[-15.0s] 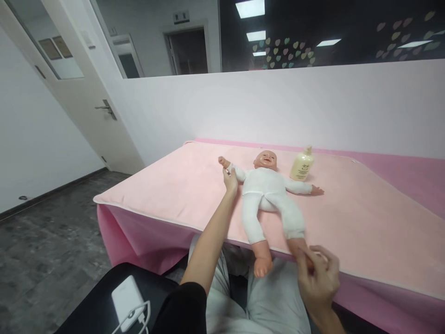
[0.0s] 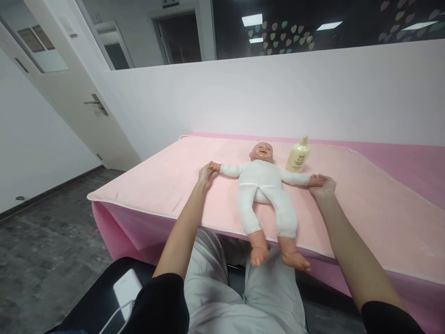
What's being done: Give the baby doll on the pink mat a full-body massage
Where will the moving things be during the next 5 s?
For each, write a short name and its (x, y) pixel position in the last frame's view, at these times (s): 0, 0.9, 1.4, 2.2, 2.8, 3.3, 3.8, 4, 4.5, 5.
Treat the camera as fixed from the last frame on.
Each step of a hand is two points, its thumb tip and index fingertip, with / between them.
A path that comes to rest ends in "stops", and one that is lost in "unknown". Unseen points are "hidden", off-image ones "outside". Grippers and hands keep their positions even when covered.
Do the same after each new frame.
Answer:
left hand: (213, 166)/(213, 162) (216, 170)/(215, 164) (218, 165)/(216, 165) (214, 164)/(216, 161) (212, 161)/(214, 162) (214, 165)/(215, 164) (212, 164)/(215, 162) (211, 164)/(216, 162) (220, 162)/(220, 163) (224, 166)/(220, 161)
right hand: (319, 176)/(323, 176) (313, 176)/(318, 175) (313, 175)/(319, 174) (310, 173)/(315, 172) (309, 176)/(318, 175) (310, 177)/(316, 174) (311, 175)/(315, 174) (310, 174)/(314, 174) (307, 173)/(311, 173) (306, 177)/(313, 173)

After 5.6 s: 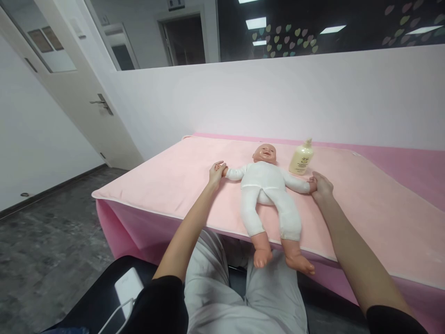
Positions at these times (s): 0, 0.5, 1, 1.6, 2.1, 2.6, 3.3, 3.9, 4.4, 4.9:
right hand: (311, 173)/(314, 175) (314, 179)/(320, 178) (306, 172)/(315, 174) (310, 168)/(312, 171) (309, 169)/(310, 172) (302, 174)/(305, 171) (306, 170)/(301, 170) (306, 170)/(302, 170) (307, 174)/(304, 172) (307, 173)/(311, 175)

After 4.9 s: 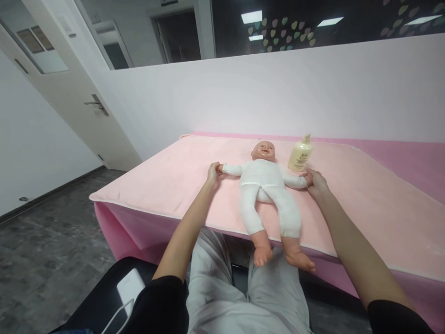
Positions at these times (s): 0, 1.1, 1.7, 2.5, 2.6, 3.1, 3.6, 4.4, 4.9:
left hand: (219, 162)/(220, 163) (209, 158)/(221, 162) (230, 167)/(225, 164) (214, 159)/(225, 163) (221, 161)/(224, 163) (228, 165)/(224, 162) (221, 161)/(223, 163) (214, 159)/(223, 161) (230, 167)/(224, 161)

